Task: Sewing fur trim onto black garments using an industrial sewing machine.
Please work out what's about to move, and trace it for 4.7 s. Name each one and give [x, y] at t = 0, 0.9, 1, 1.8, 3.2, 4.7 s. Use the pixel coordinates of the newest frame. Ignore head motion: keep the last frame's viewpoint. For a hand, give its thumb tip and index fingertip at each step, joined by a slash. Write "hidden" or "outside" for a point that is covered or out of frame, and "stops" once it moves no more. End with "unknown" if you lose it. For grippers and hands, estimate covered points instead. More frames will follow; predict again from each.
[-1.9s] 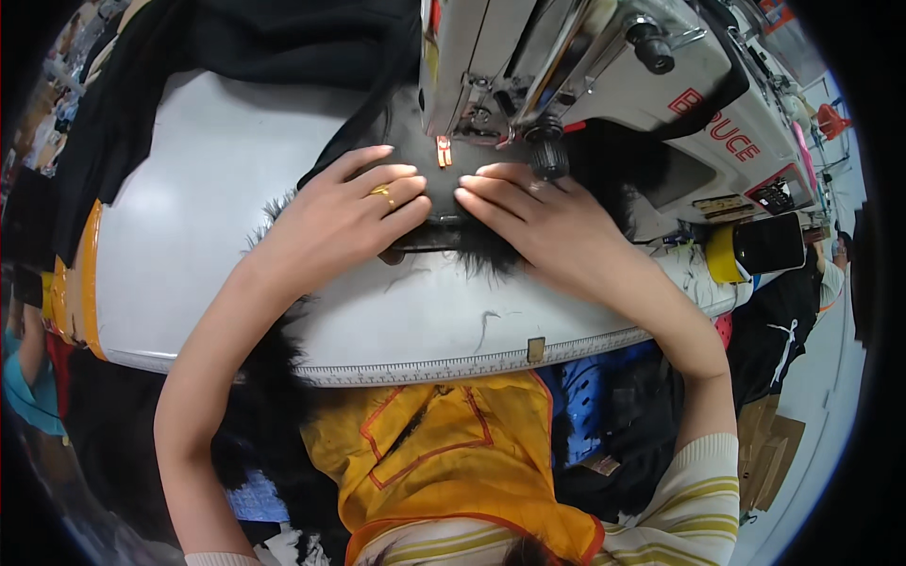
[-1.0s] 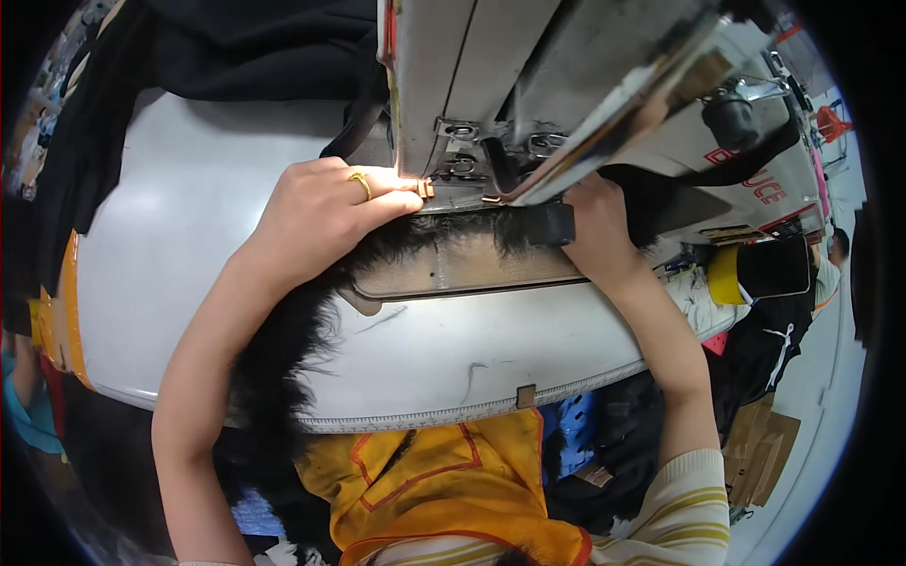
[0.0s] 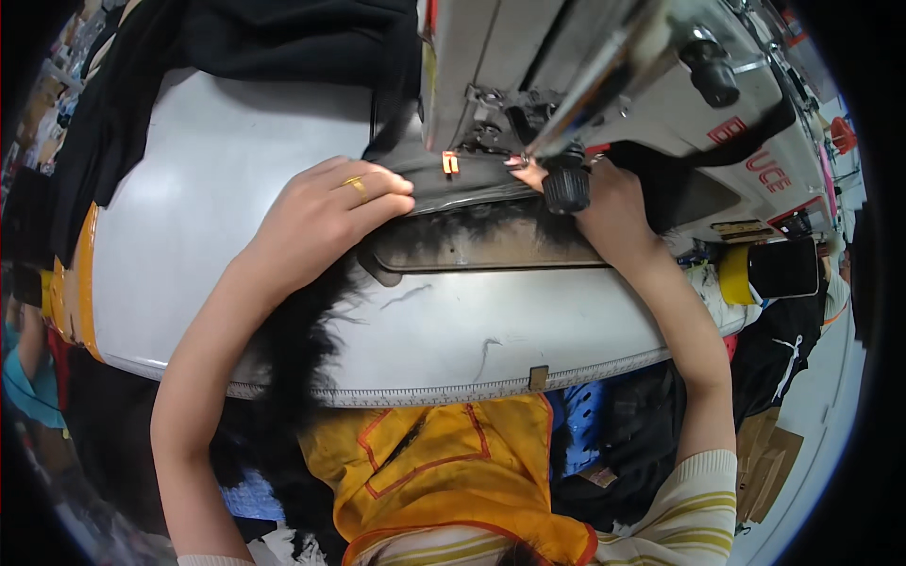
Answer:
black garment: [389, 120] [385, 76] [383, 74] [387, 74] [378, 61] [312, 34]
black fur trim strip: [304, 318] [320, 331] [319, 332] [325, 332] [350, 305] [526, 335]
left hand: [380, 218]/[396, 203] [389, 176]/[410, 153] [381, 169]/[400, 144] [391, 217]/[411, 206] [422, 180]/[428, 170] [409, 250]/[413, 223]
right hand: [564, 190]/[524, 168] [580, 177]/[542, 153] [579, 175]/[540, 151] [521, 218]/[475, 185] [550, 190]/[528, 165] [443, 259]/[443, 245]

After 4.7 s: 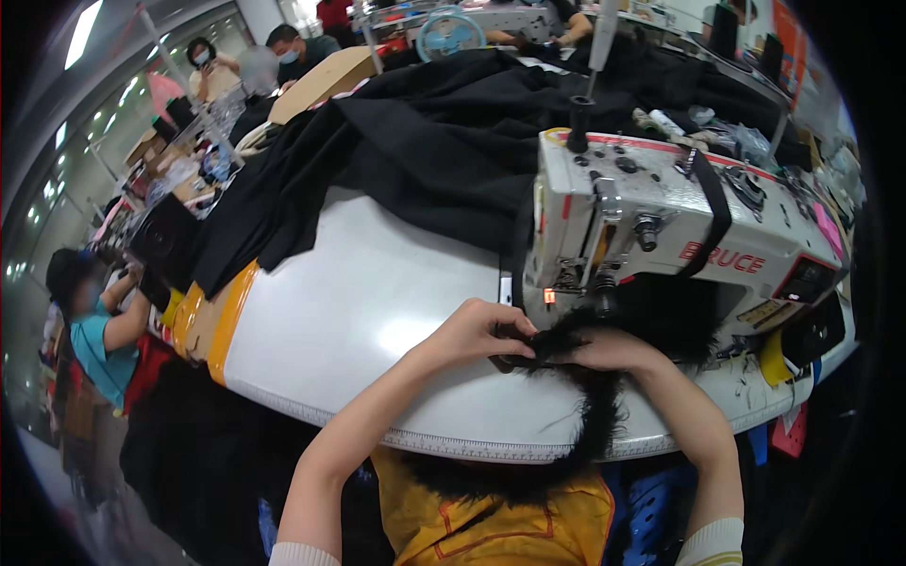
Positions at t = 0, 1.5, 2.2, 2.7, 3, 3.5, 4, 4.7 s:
black garment: [474, 205] [505, 232] [673, 298] [591, 317] stops
black fur trim strip: [597, 417] [598, 404] [567, 409] [552, 418] [469, 422] [490, 421] [487, 420] [458, 426]
thread snips: [732, 347] [732, 347] [732, 347] [732, 347] [734, 351] [544, 322] [560, 336] [726, 362]
left hand: [522, 354]/[527, 336] [525, 310]/[538, 309] [501, 299]/[502, 285] [518, 322]/[529, 292] [520, 322]/[524, 306] [514, 314]/[515, 305] [517, 317]/[516, 307] [498, 372]/[508, 356]
right hand: [544, 362]/[544, 356] [591, 326]/[593, 321] [581, 328]/[554, 318] [735, 361]/[734, 330] [743, 366]/[739, 353] [547, 304]/[525, 327] [558, 309]/[558, 349] [716, 369]/[726, 358]

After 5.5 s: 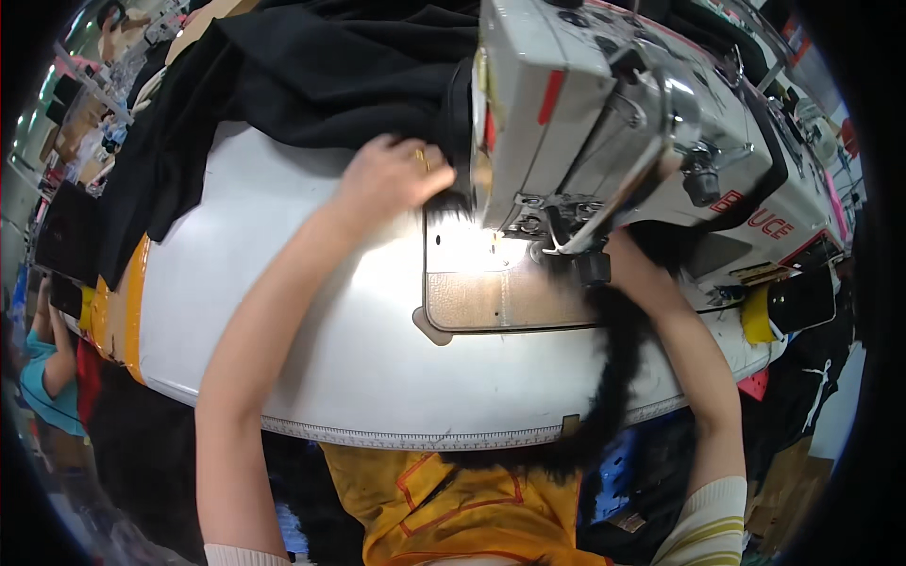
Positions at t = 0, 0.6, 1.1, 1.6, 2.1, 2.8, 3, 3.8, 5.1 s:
black garment: [354, 92] [288, 167] [276, 132] [279, 228] stops
black fur trim strip: [612, 396] [605, 386] [624, 423] hidden hidden hidden hidden hidden hidden
long black fur trim strip: hidden hidden hidden hidden hidden [242, 479] [314, 503] [331, 473] [481, 397]
left hand: [419, 183]/[431, 180] [97, 216]/[106, 196] [293, 287]/[323, 236] [288, 359]/[307, 335] [299, 469]/[289, 455] [224, 481]/[218, 463] [301, 501]/[303, 476] [333, 469]/[340, 450] [253, 448]/[231, 415]
right hand: [588, 262]/[560, 237] [599, 265]/[579, 235] [661, 287]/[660, 248] [620, 482]/[620, 462] [591, 526]/[594, 511] [488, 491]/[475, 485] [409, 530]/[378, 523] [373, 482]/[355, 448] [790, 393]/[786, 367]

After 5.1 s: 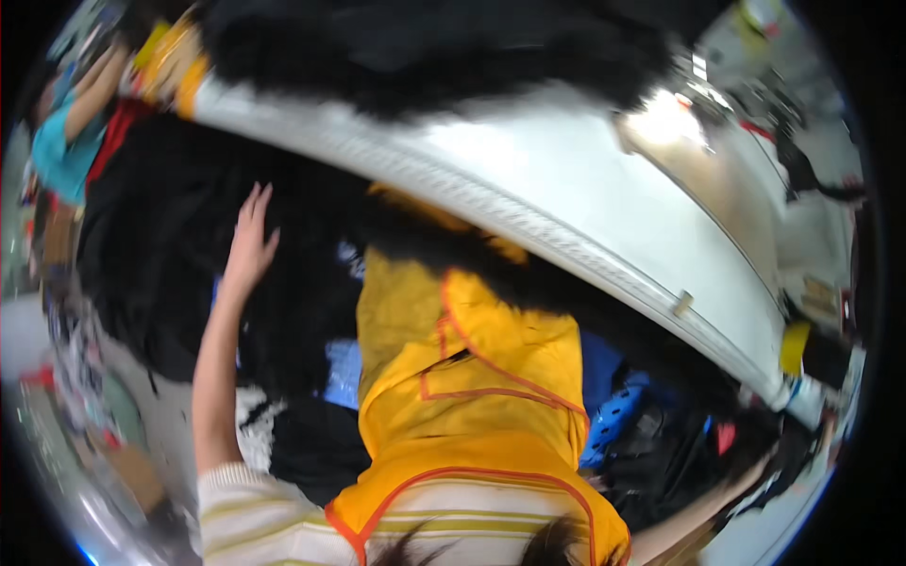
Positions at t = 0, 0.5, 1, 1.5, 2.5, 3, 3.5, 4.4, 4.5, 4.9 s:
black garment: [425, 42] [425, 42] [425, 42] outside [367, 47] [372, 44] [489, 26] [551, 16] [551, 16] [544, 17]
long black fur trim strip: [524, 283] [585, 406] [619, 368] [694, 365] [698, 319] [698, 319] [698, 319] [738, 316] [736, 323] [752, 354]
left hand: [275, 233]/[270, 186] [463, 285]/[481, 263] [631, 276]/[659, 263] outside [257, 167]/[292, 171] [484, 75]/[503, 50] [574, 15]/[590, 12] [633, 218]/[677, 196] [624, 217]/[674, 198] [671, 184]/[698, 154]
right hand: [773, 444]/[778, 421] [739, 552]/[745, 553] [714, 354]/[723, 336] [674, 239]/[663, 202] [565, 15]/outside [540, 267]/[493, 240] [658, 238]/[641, 175] [688, 227]/[692, 198] [700, 246]/[704, 215] [706, 232]/[716, 187]

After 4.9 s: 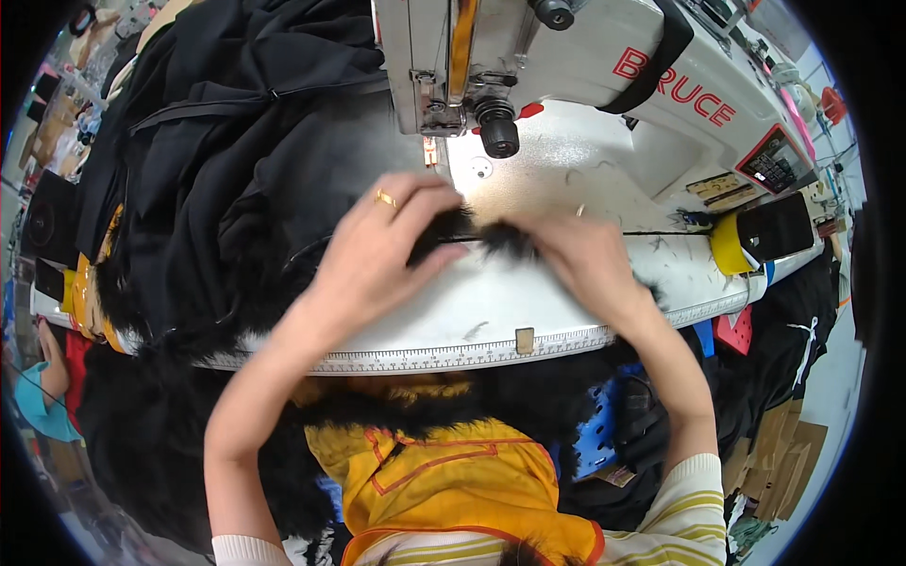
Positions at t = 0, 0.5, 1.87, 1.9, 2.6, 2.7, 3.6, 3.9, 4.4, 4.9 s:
black garment: [262, 191] [261, 171] [268, 165] [268, 166] [264, 166] [267, 166] [259, 163] [262, 161] [259, 193] [238, 199]
long black fur trim strip: [552, 396] [592, 335] [568, 289] [567, 287] [578, 295] [579, 294] [580, 310] [587, 314] [547, 390] [496, 383]
left hand: [449, 241]/[452, 197] [426, 238]/[434, 204] [408, 214]/[419, 183] [407, 214]/[418, 183] [409, 219]/[426, 186] [408, 218]/[424, 187] [409, 205]/[414, 180] [405, 205]/[409, 177] [388, 263]/[421, 215] [386, 225]/[409, 203]
right hand: [531, 243]/[506, 201] [469, 204]/[459, 179] [496, 208]/[491, 198] [496, 209]/[489, 198] [482, 204]/[469, 188] [482, 206]/[461, 190] [482, 203]/[489, 195] [489, 197]/[498, 196] [472, 235]/[462, 215] [441, 220]/[432, 224]

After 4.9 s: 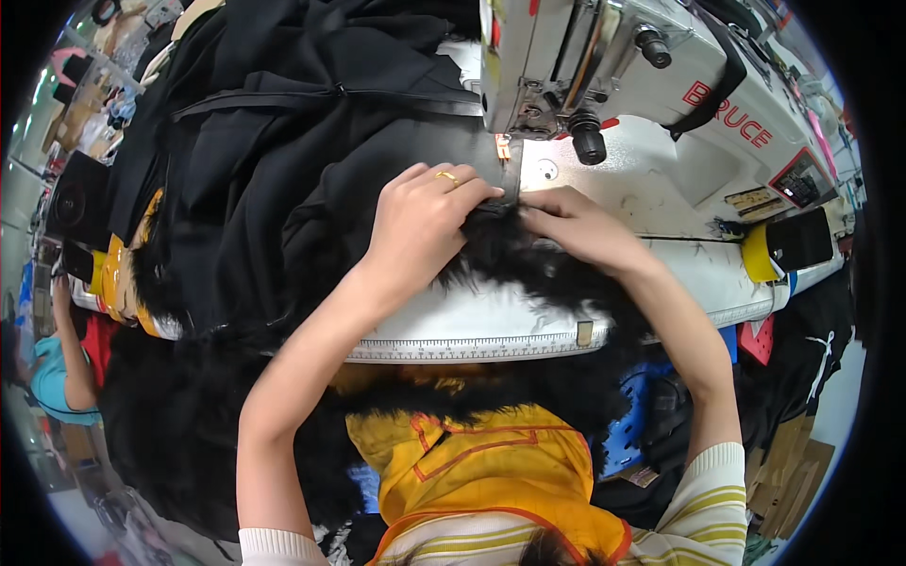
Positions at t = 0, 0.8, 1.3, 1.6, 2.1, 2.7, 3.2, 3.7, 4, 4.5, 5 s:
black garment: [304, 184] [324, 176] [336, 129] [333, 130] [306, 154] [329, 160] [329, 131] [330, 127] [330, 128] [333, 153] [332, 147]
long black fur trim strip: [595, 361] [437, 373] [451, 335] [456, 333] [464, 359] [440, 361] [493, 329] [499, 320] [501, 321] [515, 334] [499, 349]
left hand: [458, 218]/[484, 198] [446, 243]/[470, 220] [457, 185]/[467, 178] [449, 180]/[479, 170] [448, 187]/[479, 176] [453, 220]/[481, 200] [459, 195]/[478, 185] [450, 187]/[482, 176] [452, 184]/[482, 172] [451, 221]/[481, 205] [436, 215]/[446, 201]
right hand: [513, 216]/[501, 220] [535, 222]/[511, 207] [564, 194]/[560, 192] [565, 187]/[566, 186] [567, 192]/[564, 186] [558, 210]/[526, 187] [582, 198]/[564, 189] [594, 187]/[577, 175] [581, 186]/[565, 174] [606, 205]/[562, 191] [575, 202]/[526, 182]

